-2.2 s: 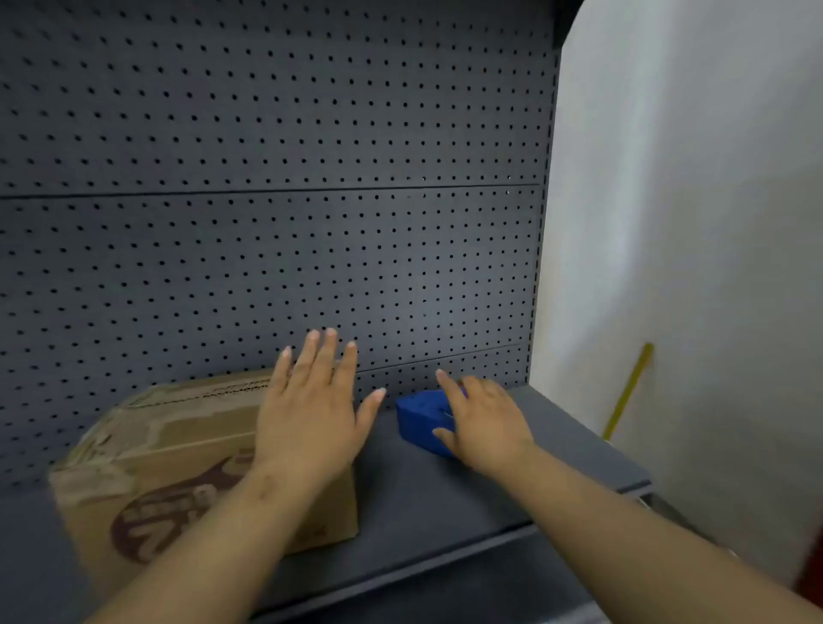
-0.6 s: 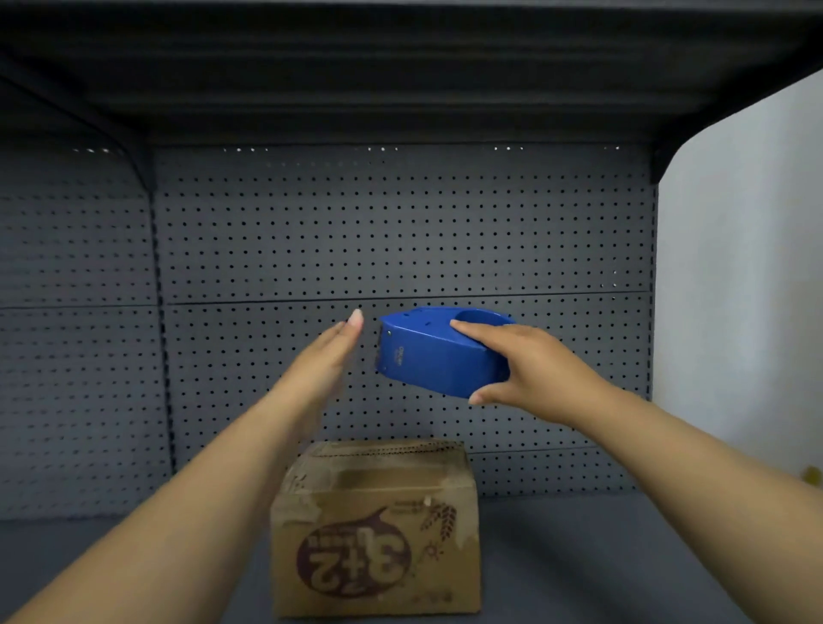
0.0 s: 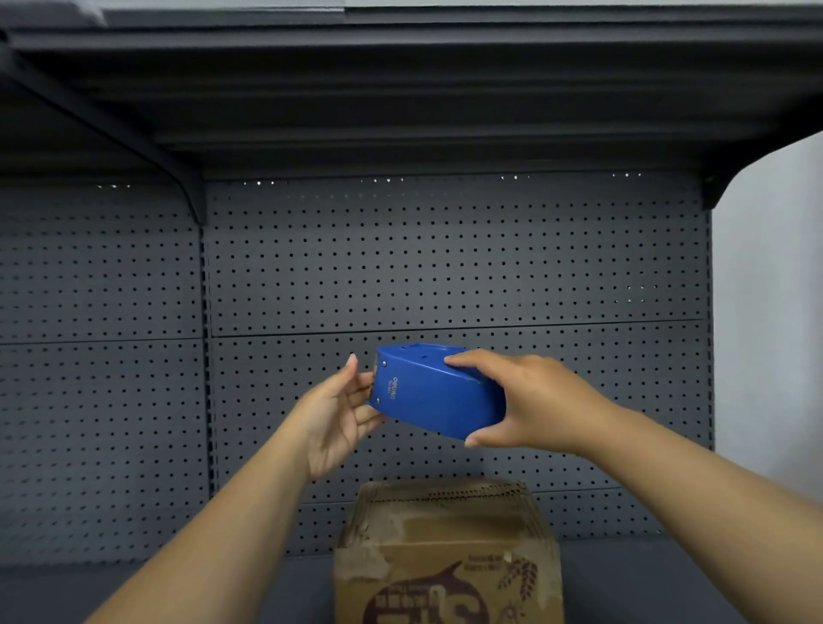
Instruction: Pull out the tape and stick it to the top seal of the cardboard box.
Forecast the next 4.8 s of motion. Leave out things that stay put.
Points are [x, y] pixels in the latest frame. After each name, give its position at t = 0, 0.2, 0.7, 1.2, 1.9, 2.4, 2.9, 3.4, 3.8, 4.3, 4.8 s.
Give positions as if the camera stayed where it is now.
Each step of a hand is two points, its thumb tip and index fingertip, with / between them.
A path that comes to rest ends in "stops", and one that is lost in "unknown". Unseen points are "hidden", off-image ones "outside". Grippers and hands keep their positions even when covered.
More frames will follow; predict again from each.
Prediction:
blue tape dispenser: [440, 389] [422, 384] [412, 407] [409, 480] [407, 477] [405, 472] [399, 428] [421, 422] [452, 422] [506, 439] [482, 451]
left hand: [360, 358]/[388, 380] [350, 357]/[378, 375] [344, 386]/[377, 401] [341, 454]/[371, 481] [343, 457]/[371, 480] [350, 459]/[367, 475] [356, 438]/[360, 436] [362, 414]/[369, 419] [382, 407]/[384, 414] [345, 419]/[345, 427] [342, 458]/[347, 472]
right hand: [460, 435]/[440, 349] [444, 426]/[417, 347] [437, 442]/[394, 376] [434, 510]/[389, 449] [432, 512]/[392, 440] [432, 499]/[394, 427] [433, 445]/[390, 385] [457, 451]/[408, 393] [485, 455]/[440, 389] [534, 468]/[491, 401] [507, 469]/[459, 417]

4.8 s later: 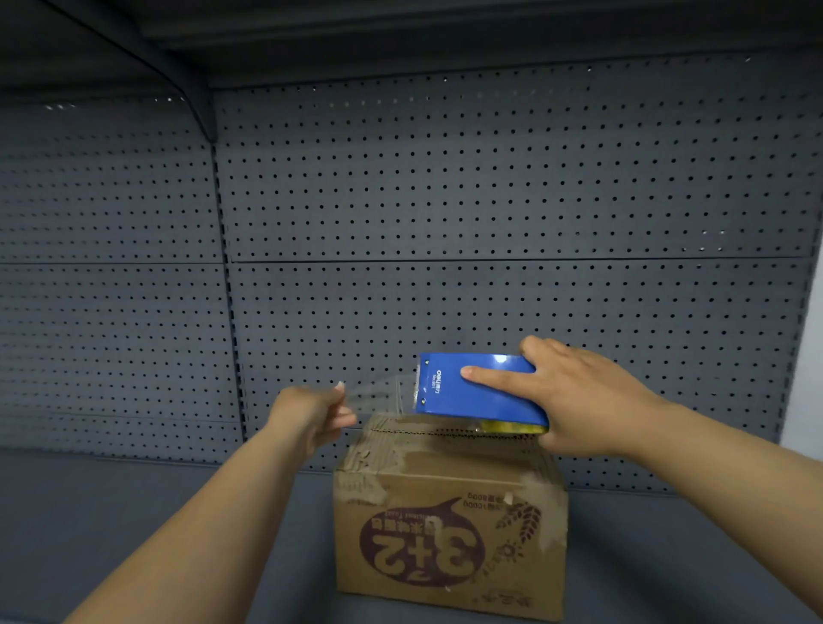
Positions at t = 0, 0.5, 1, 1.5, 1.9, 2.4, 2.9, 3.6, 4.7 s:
blue tape dispenser: [486, 391] [461, 400] [456, 402] [455, 403] [457, 410] [494, 406] [500, 407] [567, 412] [620, 444]
left hand: [346, 387]/[350, 401] [354, 420]/[350, 433] [353, 435]/[350, 445] [404, 429]/[411, 409] [407, 440]/[413, 418] [405, 439]/[405, 418] [412, 441]/[411, 419] [413, 442]/[413, 419] [525, 450]/[524, 427]
right hand: [516, 412]/[462, 352] [496, 412]/[431, 362] [491, 412]/[426, 365] [488, 411]/[424, 371] [485, 424]/[429, 380] [518, 436]/[469, 372] [529, 417]/[466, 373] [589, 436]/[547, 375] [646, 470]/[597, 406]

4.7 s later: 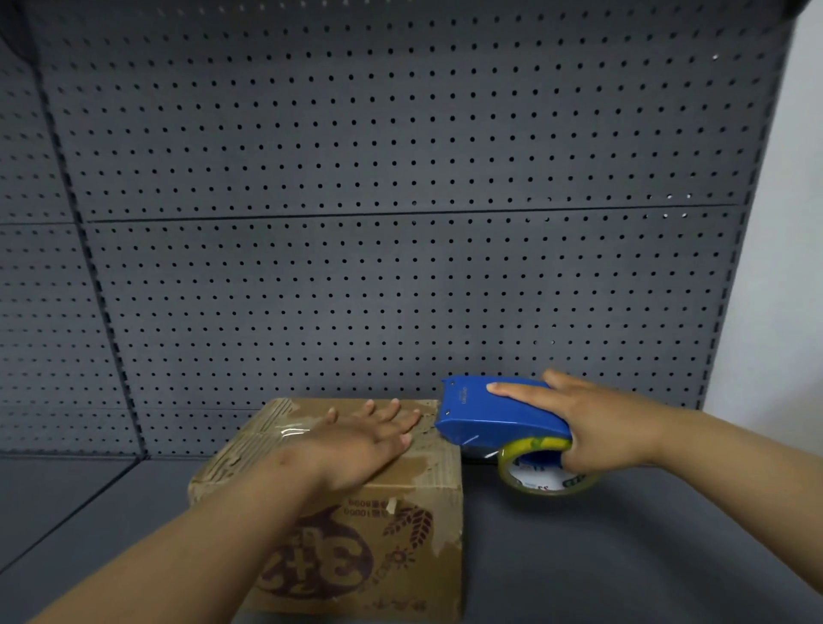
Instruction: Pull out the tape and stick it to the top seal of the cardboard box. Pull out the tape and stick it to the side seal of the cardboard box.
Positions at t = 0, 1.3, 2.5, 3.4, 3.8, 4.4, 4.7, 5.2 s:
blue tape dispenser: [512, 423] [570, 515] [419, 272] [184, 275] [18, 365] outside [86, 428] [116, 437]
left hand: [410, 433]/[420, 406] [410, 434]/[423, 408] [327, 258]/[349, 302] [239, 261]/[233, 257] [192, 292]/[173, 294] [218, 326]/[205, 333] [266, 375]/[261, 383] [291, 394]/[306, 401]
right hand: [542, 449]/[486, 382] [571, 528]/[514, 478] [423, 322]/[414, 222] [200, 327]/[165, 228] [35, 453]/outside outside/[4, 343] [75, 484]/[100, 372] [106, 488]/[130, 383]

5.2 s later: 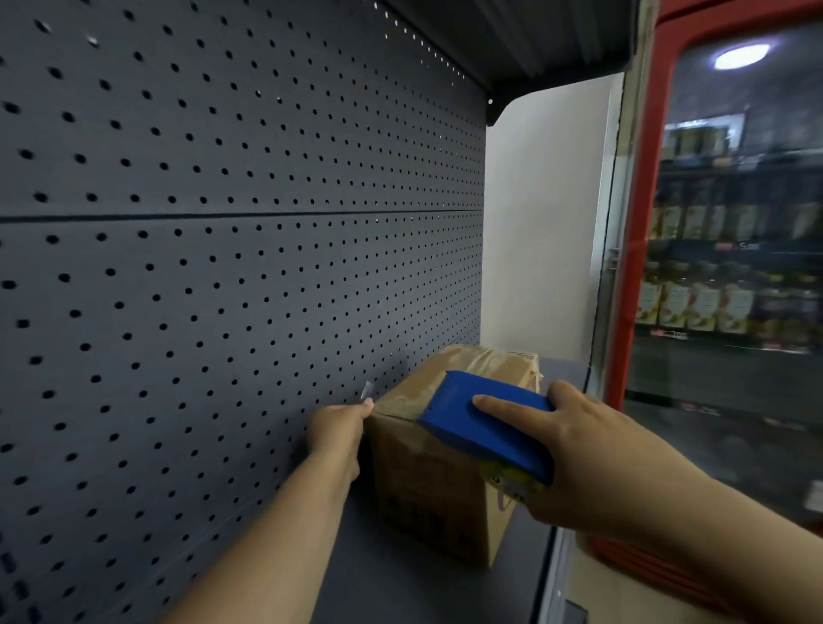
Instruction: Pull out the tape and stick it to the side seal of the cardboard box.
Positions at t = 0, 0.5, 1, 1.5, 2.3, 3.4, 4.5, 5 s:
blue tape dispenser: [491, 430] [504, 432] [504, 443] [548, 466] [609, 510] [641, 543] [604, 571] [644, 403]
left hand: [373, 401]/[367, 409] [389, 395]/[395, 376] [406, 415]/[408, 393] [410, 418]/[402, 397] [436, 410]/[432, 381] [453, 406]/[435, 384] [488, 410]/[459, 389] [526, 451]/[499, 406]
right hand: [501, 483]/[466, 380] [507, 487]/[478, 382] [518, 509]/[489, 400] [557, 538]/[532, 421] [626, 580]/[591, 458] [656, 613]/[600, 494] [615, 619]/[560, 537] [636, 426]/[614, 346]

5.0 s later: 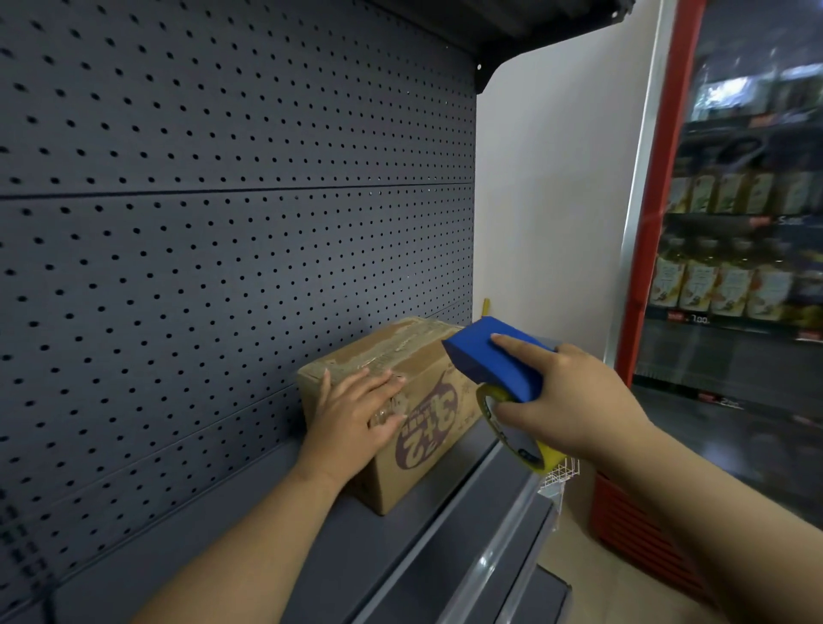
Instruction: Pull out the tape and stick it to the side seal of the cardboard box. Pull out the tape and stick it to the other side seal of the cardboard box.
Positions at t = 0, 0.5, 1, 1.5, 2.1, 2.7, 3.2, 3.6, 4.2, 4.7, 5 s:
blue tape dispenser: [503, 373] [534, 369] [526, 330] [488, 274] [496, 251] [525, 251] [514, 286] [494, 307] [495, 311] [498, 320] [519, 324]
left hand: [405, 411]/[402, 371] [400, 398]/[387, 371] [343, 349]/[295, 354] [360, 304]/[322, 291] [436, 252]/[440, 251] [437, 210]/[433, 213] [414, 257]/[410, 264] [403, 309]/[397, 309] [427, 306]/[420, 311] [432, 314]/[427, 331] [433, 316]/[425, 324]
right hand: [488, 394]/[487, 318] [526, 406]/[523, 318] [523, 364]/[517, 287] [485, 313]/[490, 241] [496, 288]/[495, 225] [516, 282]/[526, 224] [515, 314]/[505, 253] [492, 327]/[477, 277] [493, 328]/[477, 281] [503, 341]/[483, 290] [522, 346]/[499, 293]

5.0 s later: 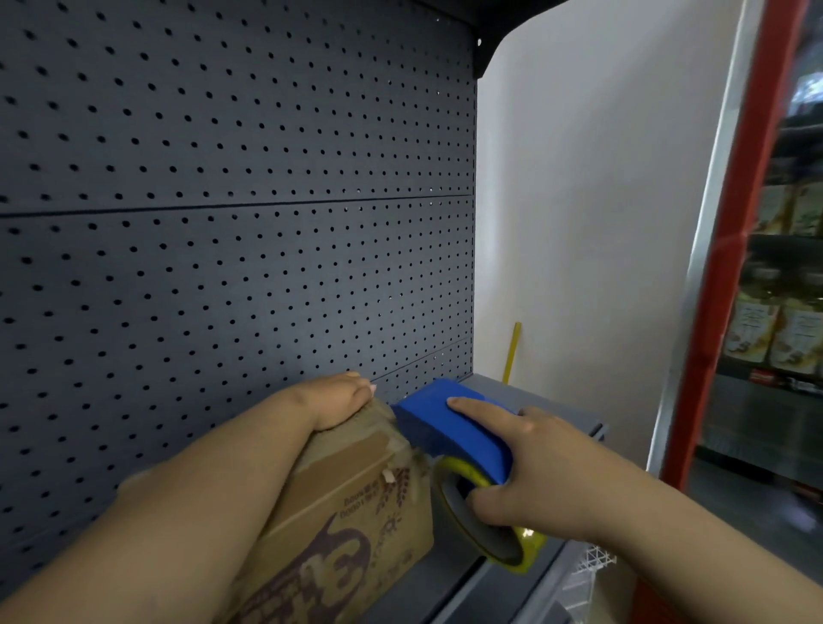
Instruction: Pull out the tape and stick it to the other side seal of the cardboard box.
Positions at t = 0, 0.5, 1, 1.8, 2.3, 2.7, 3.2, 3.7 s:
blue tape dispenser: [460, 444] [536, 514] [532, 515] [534, 524] [511, 508] [572, 430] [528, 378] [441, 376]
left hand: [373, 385]/[373, 390] [370, 385]/[364, 390] [433, 401]/[433, 399] [433, 424]/[417, 442] [426, 425]/[411, 441] [430, 427]/[419, 438] [434, 474]/[434, 470] [336, 357]/[362, 399]
right hand: [460, 489]/[436, 383] [528, 579]/[499, 445] [524, 570]/[494, 449] [544, 608]/[491, 467] [521, 527]/[467, 444] [562, 450]/[537, 376] [521, 395]/[512, 327] [441, 412]/[432, 351]

